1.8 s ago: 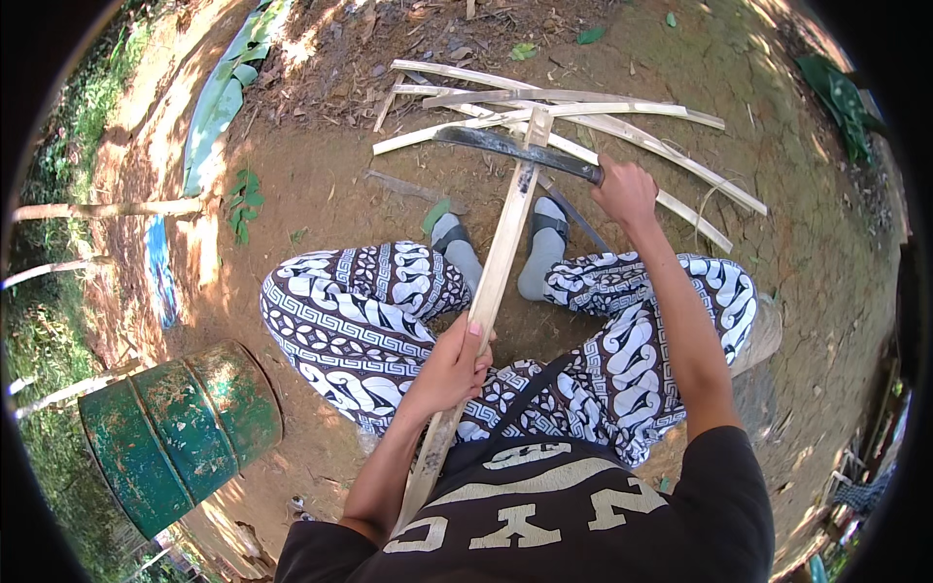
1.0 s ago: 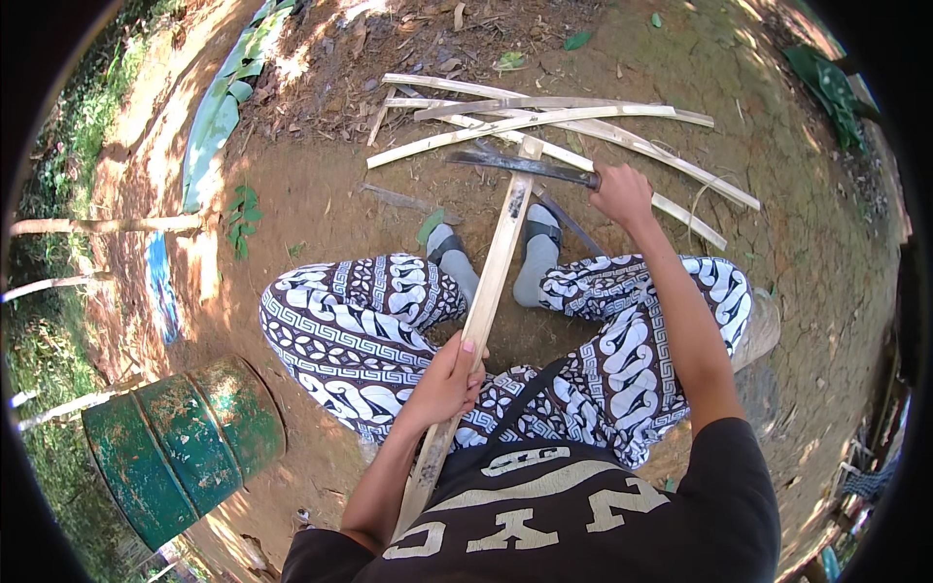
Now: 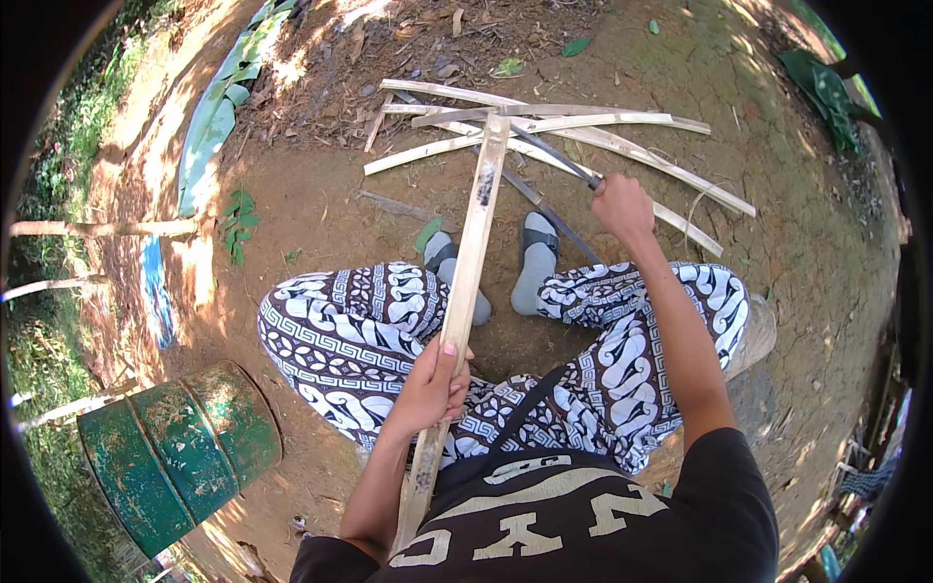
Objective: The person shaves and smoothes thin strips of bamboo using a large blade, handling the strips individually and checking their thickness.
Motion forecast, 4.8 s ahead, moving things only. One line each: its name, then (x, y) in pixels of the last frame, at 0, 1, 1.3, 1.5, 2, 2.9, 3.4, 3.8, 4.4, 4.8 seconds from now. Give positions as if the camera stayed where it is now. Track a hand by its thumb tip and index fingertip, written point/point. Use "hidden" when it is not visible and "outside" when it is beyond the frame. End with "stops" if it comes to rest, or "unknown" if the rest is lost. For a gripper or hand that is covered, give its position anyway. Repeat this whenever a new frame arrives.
large dark machete: (561, 159) (484, 232) (475, 239) (484, 239) (472, 241) (505, 149) (432, 263) (447, 249) (446, 249) (451, 232)
long pale bamboo strip: (458, 324) (478, 296) (475, 286) (478, 288) (476, 281) (470, 304) (450, 285) (450, 280) (448, 276) (454, 286)
left hand: (454, 340)/(472, 354) (483, 288)/(496, 306) (479, 280)/(491, 298) (481, 274)/(494, 294) (477, 280)/(490, 300) (470, 295)/(488, 312) (449, 270)/(470, 286) (449, 270)/(471, 283) (447, 265)/(469, 274) (455, 278)/(474, 294)
right hand: (606, 185)/(614, 190) (552, 235)/(558, 228) (543, 249)/(548, 239) (545, 236)/(552, 225) (531, 233)/(541, 221) (549, 177)/(554, 174) (508, 257)/(510, 247) (510, 232)/(513, 217) (513, 236)/(515, 228) (514, 236)/(518, 224)

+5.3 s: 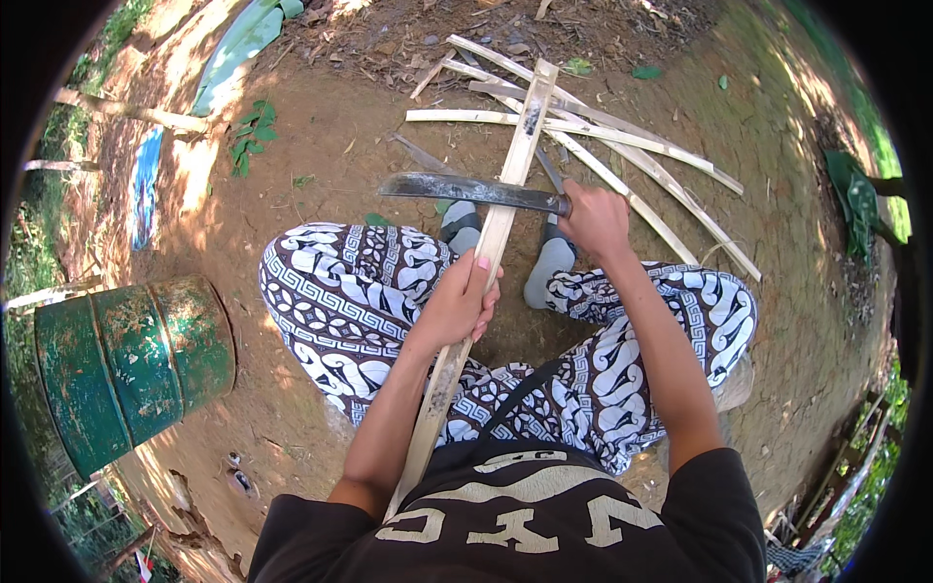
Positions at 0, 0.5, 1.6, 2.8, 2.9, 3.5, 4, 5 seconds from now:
large dark machete: (499, 194) (475, 222) (559, 120) (581, 111) (568, 111) (493, 192) (471, 233) (499, 177)
long pale bamboo strip: (484, 265) (478, 263) (470, 290) (539, 143) (535, 145) (523, 202) (518, 209) (509, 218)
left hand: (486, 261)/(497, 280) (480, 258)/(492, 279) (493, 270)/(483, 285) (549, 137)/(542, 146) (549, 136)/(547, 146) (512, 223)/(527, 243) (508, 243)/(523, 257) (504, 233)/(518, 244)
right hand: (563, 214)/(572, 201) (553, 228)/(559, 223) (586, 172)/(600, 185) (536, 198)/(544, 202) (533, 197)/(541, 203) (571, 220)/(580, 212) (550, 232)/(563, 219) (563, 207)/(571, 196)

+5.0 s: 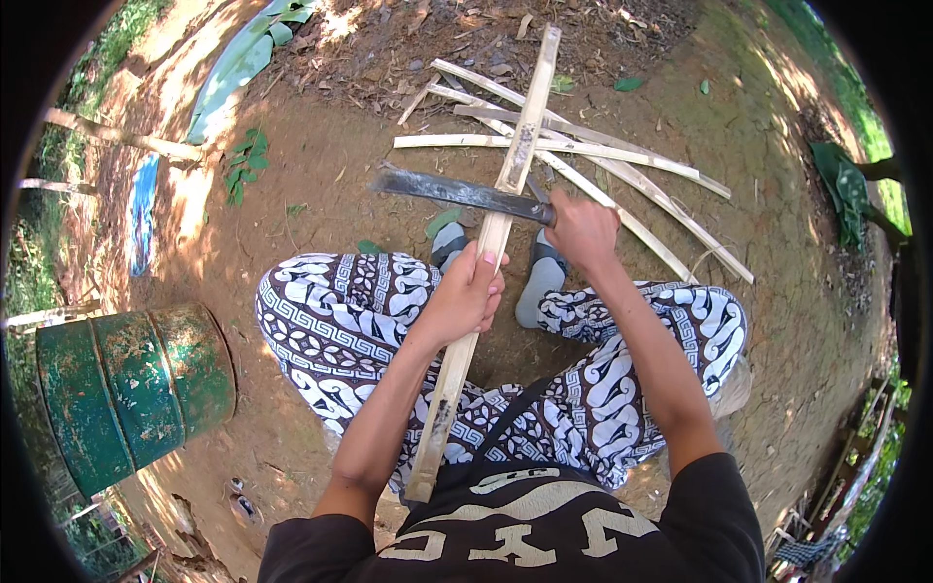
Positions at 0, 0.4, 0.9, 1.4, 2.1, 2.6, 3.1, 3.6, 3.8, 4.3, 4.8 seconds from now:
large dark machete: (484, 198) (465, 228) (541, 153) (485, 189) (482, 204) (526, 150) (473, 225) (511, 174) (481, 230) (480, 216) (484, 219)
long pale bamboo strip: (494, 238) (493, 224) (510, 249) (499, 225) (495, 233) (480, 235) (496, 248) (492, 253) stops
left hand: (490, 252)/(505, 263) (492, 253)/(506, 263) (494, 275)/(507, 283) (492, 259)/(508, 267) (488, 282)/(497, 291) (465, 290)/(481, 294) (474, 304)/(476, 317) (474, 309)/(486, 315) stops
right hand: (549, 224)/(556, 212) (539, 231)/(550, 222) (581, 199)/(586, 196) (557, 223)/(562, 216) (562, 212)/(571, 206) (561, 212)/(565, 215) (545, 240)/(553, 233) (566, 215)/(572, 211) (549, 235)/(556, 227) (553, 236)/(557, 231) (544, 231)/(555, 221)

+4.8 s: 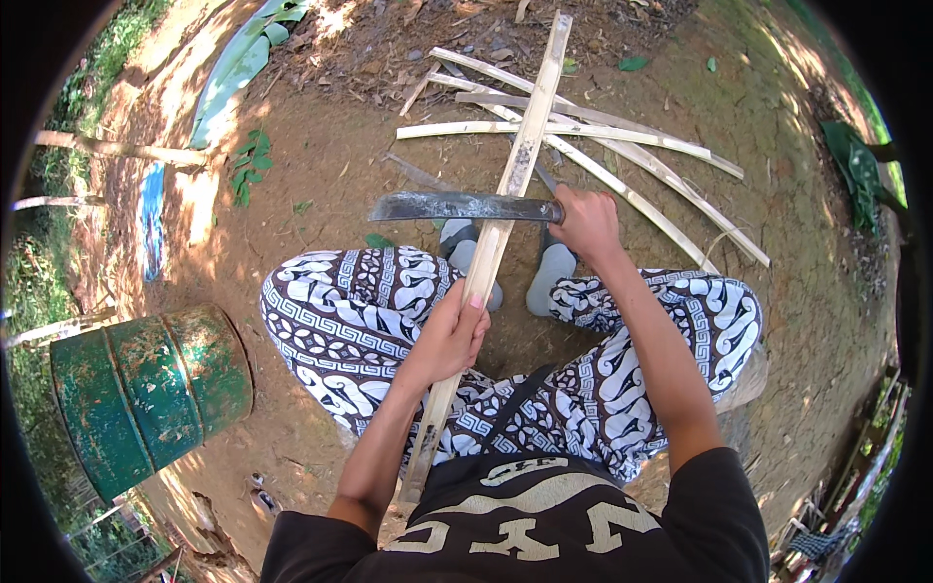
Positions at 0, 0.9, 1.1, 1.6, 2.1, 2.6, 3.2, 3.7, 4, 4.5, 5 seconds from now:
large dark machete: (490, 208) (482, 227) (482, 225) (570, 142) (468, 235) (486, 216) (514, 179) (511, 142) (518, 80) (485, 62) (427, 193)
long pale bamboo strip: (493, 240) (485, 248) (481, 251) (468, 228) (478, 254) (494, 243) (482, 244) (486, 218) (494, 155) (468, 100) (477, 151)
left hand: (480, 296)/(493, 302) (475, 298)/(492, 305) (475, 300)/(489, 308) (448, 289)/(475, 304) (459, 301)/(477, 321) (472, 296)/(487, 317) (468, 315)/(477, 331) (467, 298)/(480, 296) (461, 267)/(472, 255) (482, 150)/(489, 139) (488, 183)/(495, 166)
right hand: (552, 218)/(563, 207) (550, 233)/(556, 225) (547, 224)/(556, 217) (589, 195)/(596, 201) (539, 232)/(547, 219) (559, 227)/(567, 220) (574, 199)/(585, 197) (587, 184)/(595, 186) (656, 109)/(661, 107) (588, 93)/(596, 91) (526, 179)/(536, 166)

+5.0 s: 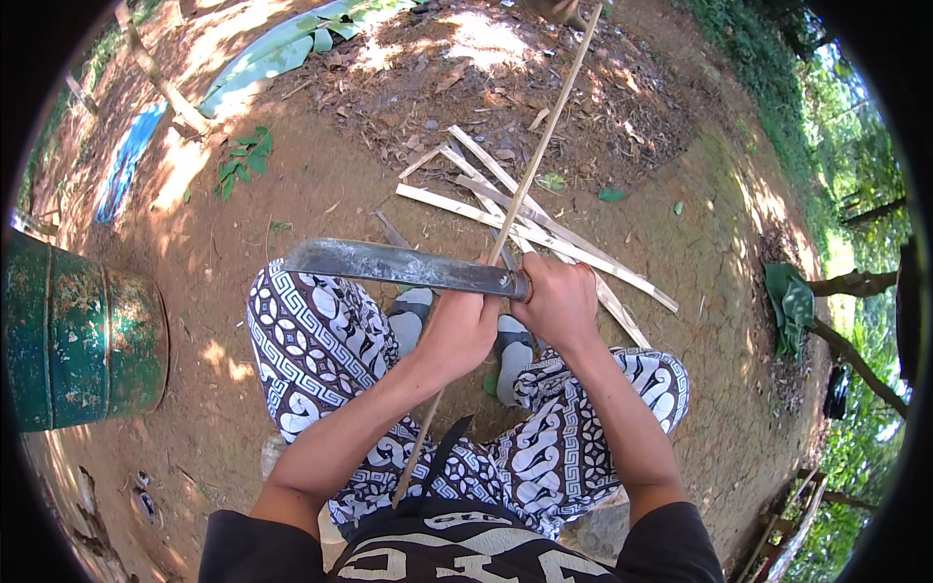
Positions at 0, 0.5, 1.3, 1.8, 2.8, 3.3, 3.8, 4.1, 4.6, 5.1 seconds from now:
large dark machete: (437, 271) (481, 236) (487, 238) (526, 204) (528, 259) (586, 210) (632, 234) (616, 183) (487, 230) (421, 342)
long pale bamboo strip: (496, 254) (488, 260) (499, 275) (485, 289) (479, 324) (473, 336) (482, 361) (459, 303) (473, 243) (443, 273)
left hand: (498, 283)/(504, 269) (490, 280)/(491, 268) (485, 314)/(486, 296) (468, 332)/(471, 316) (437, 392)/(444, 373) (425, 418)/(432, 402) (425, 444)/(432, 427) (445, 361)/(446, 343) (481, 247)/(490, 231) (447, 210)/(462, 218)
right hand: (521, 286)/(534, 279) (549, 264)/(565, 259) (559, 269)/(569, 266) (574, 254)/(582, 252) (588, 263)/(596, 263) (613, 254)/(619, 257) (634, 257)/(633, 265) (608, 244)/(611, 256) (526, 282)/(535, 287) (493, 346)/(502, 339)

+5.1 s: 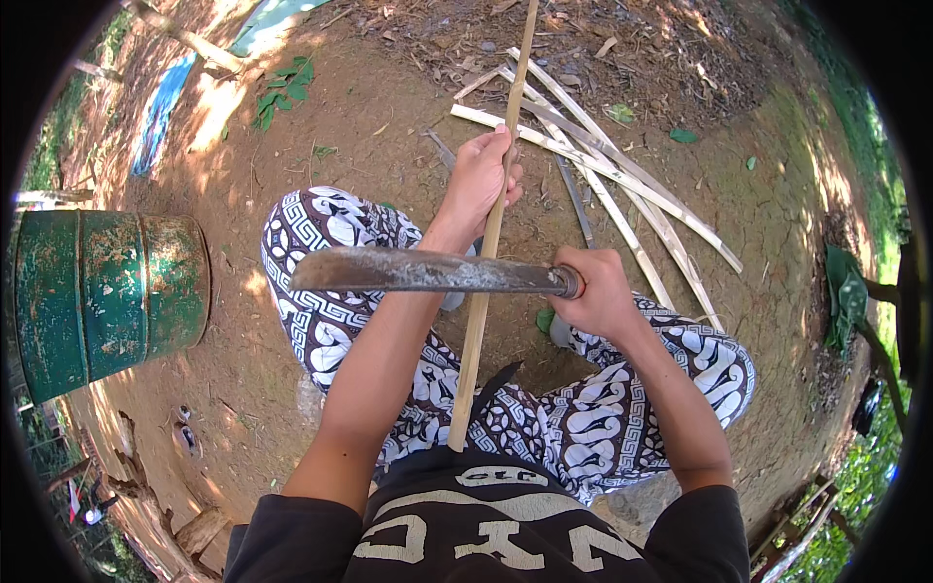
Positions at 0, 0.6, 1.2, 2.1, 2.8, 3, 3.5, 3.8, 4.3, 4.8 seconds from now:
large dark machete: (469, 274) (439, 316) (439, 336) (443, 342) (498, 184) (553, 162) (619, 122) (509, 183) (489, 208) (544, 169)
long pale bamboo strip: (499, 197) (482, 222) (473, 209) (477, 227) (500, 207) (517, 210) (494, 182) (530, 184) (553, 196) (552, 199)
left hand: (503, 126)/(521, 137) (485, 144)/(500, 155) (479, 132)/(495, 144) (482, 143)/(498, 156) (494, 147)/(501, 154) (515, 151)/(532, 150) (520, 173)/(515, 151) (546, 216)/(545, 208) (552, 239)/(558, 215) (549, 240)/(548, 217)
right hand: (551, 284)/(563, 277) (523, 309)/(529, 295) (525, 319)/(529, 303) (533, 309)/(541, 298) (499, 294)/(516, 297) (514, 279)/(526, 282) (604, 204)/(622, 230) (590, 227)/(592, 218) (579, 232)/(591, 226) (619, 209)/(631, 203)

